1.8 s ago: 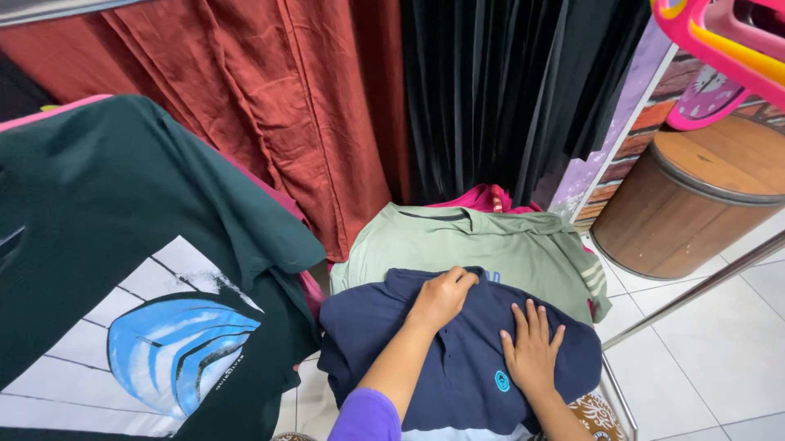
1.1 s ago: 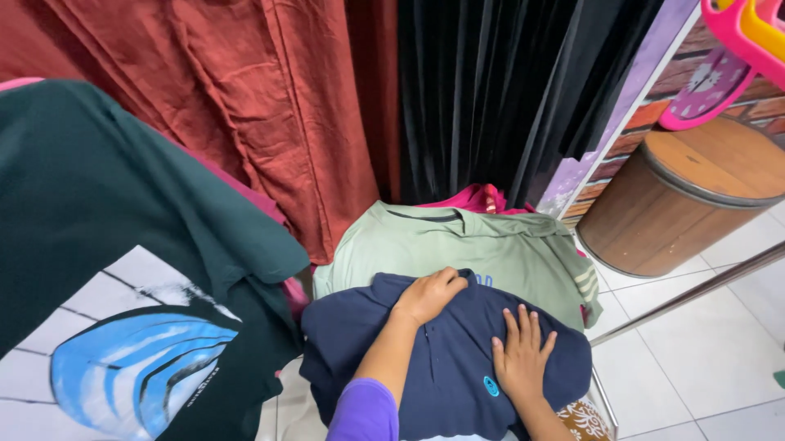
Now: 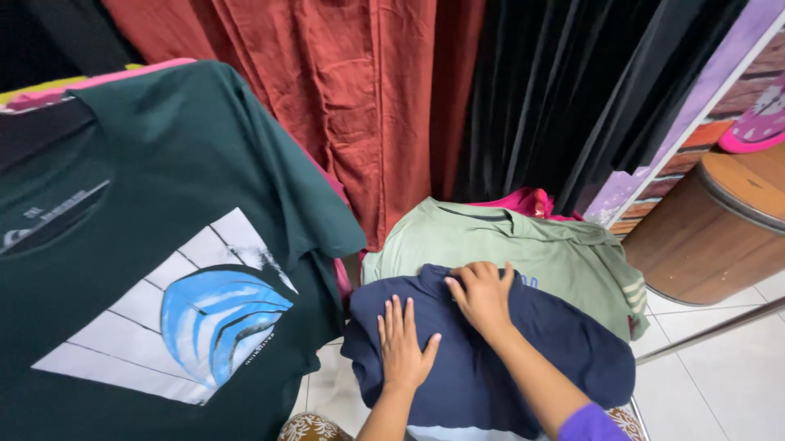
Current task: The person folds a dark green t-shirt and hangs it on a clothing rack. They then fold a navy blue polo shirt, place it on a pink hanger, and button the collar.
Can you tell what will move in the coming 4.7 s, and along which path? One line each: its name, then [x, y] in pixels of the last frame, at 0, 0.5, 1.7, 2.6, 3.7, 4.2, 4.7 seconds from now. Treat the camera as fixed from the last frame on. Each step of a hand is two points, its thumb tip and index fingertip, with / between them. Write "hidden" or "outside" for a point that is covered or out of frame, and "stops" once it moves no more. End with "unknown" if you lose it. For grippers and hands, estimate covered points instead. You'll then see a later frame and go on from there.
left hand: [438, 336]/[407, 301] [439, 335]/[410, 300] [483, 290]/[473, 286] [512, 282]/[512, 274] [491, 333]/[497, 292] [474, 345]/[440, 305] [455, 337]/[424, 303]
right hand: [449, 284]/[455, 276] [442, 270]/[447, 263] [560, 285]/[564, 285] [552, 287]/[558, 288] [546, 287]/[562, 287] [478, 335]/[492, 302] [443, 312]/[437, 289]

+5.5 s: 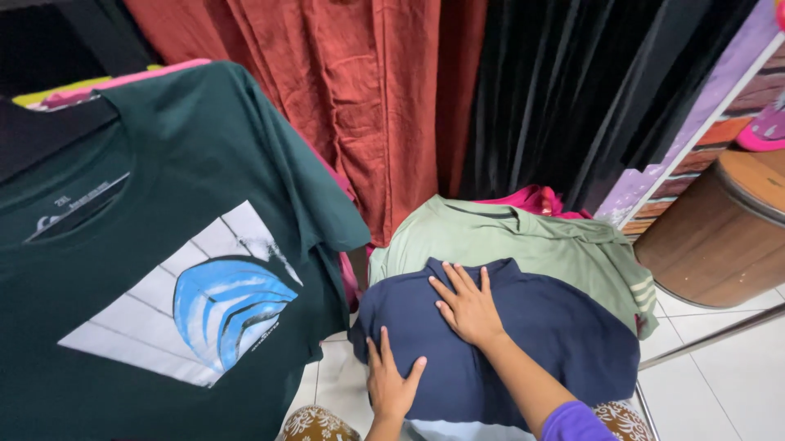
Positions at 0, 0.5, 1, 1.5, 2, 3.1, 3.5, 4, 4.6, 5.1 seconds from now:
navy and light blue polo shirt: [483, 365] [483, 365] [483, 365] [483, 365] [483, 365] [522, 417] [506, 394] [517, 381] [491, 330] [496, 323]
left hand: [422, 360]/[381, 331] [454, 320]/[425, 287] [460, 328]/[427, 288] [457, 328]/[427, 290] [470, 335]/[441, 303] [439, 434]/[487, 389] [381, 351]/[390, 336] [378, 284]/[382, 273] [467, 340]/[451, 299] [445, 324]/[418, 288]
right hand: [437, 304]/[433, 277] [445, 297]/[441, 273] [498, 314]/[525, 282] [477, 342]/[499, 307] [556, 297]/[570, 269] [546, 369]/[529, 356] [641, 368]/[633, 342] [726, 334]/[726, 320] [480, 337]/[495, 300] [523, 320]/[557, 292]

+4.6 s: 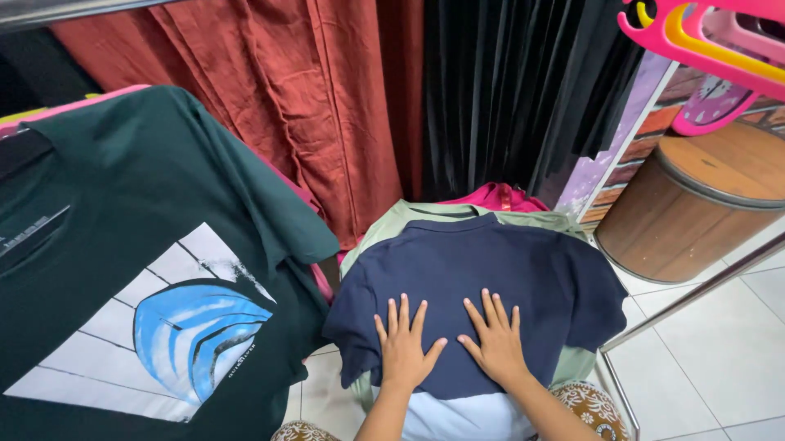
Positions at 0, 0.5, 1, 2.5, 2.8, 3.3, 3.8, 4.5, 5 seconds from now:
navy and light blue polo shirt: [466, 328] [471, 321] [471, 321] [471, 321] [471, 321] [471, 321] [474, 323] [479, 357] [475, 364]
left hand: [445, 341]/[424, 303] [422, 329]/[392, 297] [440, 297]/[413, 262] [427, 298]/[433, 257] [429, 295]/[413, 257] [429, 345]/[414, 301] [391, 273]/[391, 238] [389, 345]/[396, 338] [413, 353]/[416, 339]
right hand: [458, 337]/[467, 299] [496, 315]/[524, 283] [507, 287]/[530, 255] [464, 296]/[473, 261] [462, 295]/[468, 263] [488, 350]/[498, 307] [532, 254]/[532, 229] [579, 337]/[561, 323] [546, 338]/[533, 320]

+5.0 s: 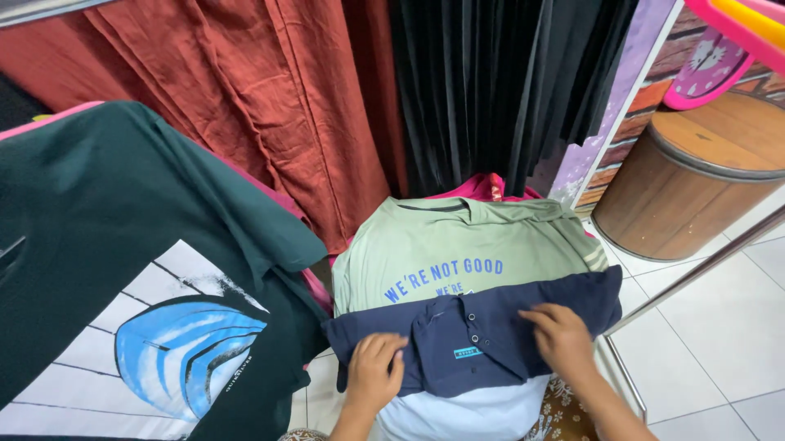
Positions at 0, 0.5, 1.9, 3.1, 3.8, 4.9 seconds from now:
pink plastic hanger: [748, 37] [748, 37] [748, 37] [748, 37] [748, 37] outside
left hand: [402, 356]/[404, 341] [473, 371]/[452, 324] [448, 357]/[420, 320] [395, 348]/[367, 325] [525, 301]/[520, 267] outside
right hand: [538, 330]/[524, 313] [463, 335]/[468, 299] [462, 339]/[478, 301] [455, 345]/[477, 300] [599, 318]/[599, 285] outside

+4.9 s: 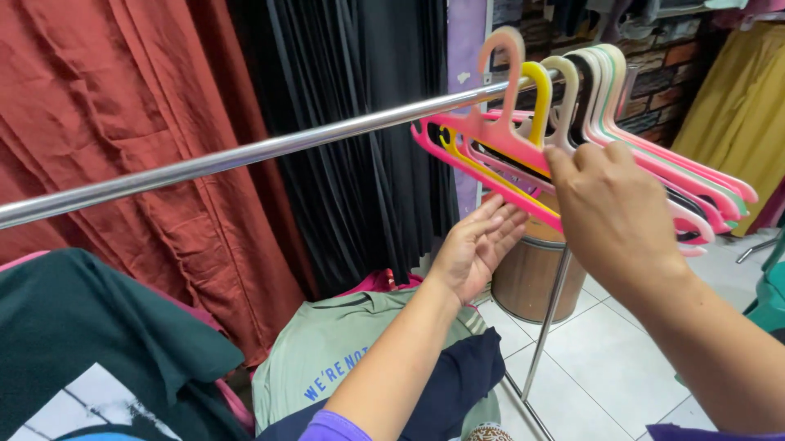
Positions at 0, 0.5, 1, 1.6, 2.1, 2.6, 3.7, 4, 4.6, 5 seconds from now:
navy and light blue polo shirt: [448, 392] [448, 392] [448, 392] [342, 426] [355, 435] [338, 429] [342, 428] [343, 429] stops
pink plastic hanger: [515, 153] [466, 295] [384, 405] [456, 384] [508, 391] [442, 412] [393, 430] [391, 433] outside outside
left hand: [498, 222]/[508, 196] [363, 320]/[329, 265] outside/[306, 437] outside outside outside outside outside outside outside
right hand: [555, 182]/[559, 139] [551, 321]/[525, 297] [420, 388]/[412, 380] [461, 397]/[453, 384] [512, 405]/[500, 389] [443, 430]/[425, 413] [411, 426]/[396, 409] [408, 426]/[393, 411] [399, 438]/[385, 425] [392, 438]/[382, 423]

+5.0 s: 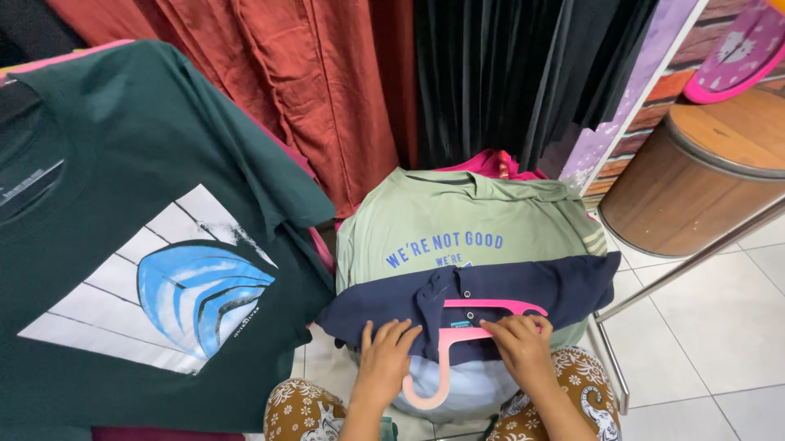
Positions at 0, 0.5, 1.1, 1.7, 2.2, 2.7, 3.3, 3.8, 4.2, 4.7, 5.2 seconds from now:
navy and light blue polo shirt: [464, 323] [463, 327] [462, 329] [464, 333] [465, 340] [466, 337] [483, 342] [479, 347] [476, 353] [472, 346] [472, 361]
pink plastic hanger: [448, 328] [441, 321] [440, 324] [437, 329] [445, 332] [449, 324] [500, 272] [496, 291] [516, 306] [535, 299] [511, 319]
left hand: [403, 360]/[417, 329] [403, 343]/[412, 319] [402, 344]/[413, 322] [398, 343]/[409, 324] [408, 344]/[418, 324] [403, 348]/[420, 321] [401, 330]/[410, 300] [401, 341]/[403, 328] [396, 343]/[409, 320] [366, 338]/[379, 318] [356, 365]/[361, 354]
right hand: [490, 338]/[483, 322] [516, 326]/[556, 324] [511, 330]/[514, 318] [544, 321]/[539, 303] [523, 335]/[516, 311] [528, 342]/[518, 308] [580, 291]/[596, 276] [568, 314]/[583, 289] [562, 313]/[576, 293] [581, 323]/[593, 293] [615, 343]/[615, 354]

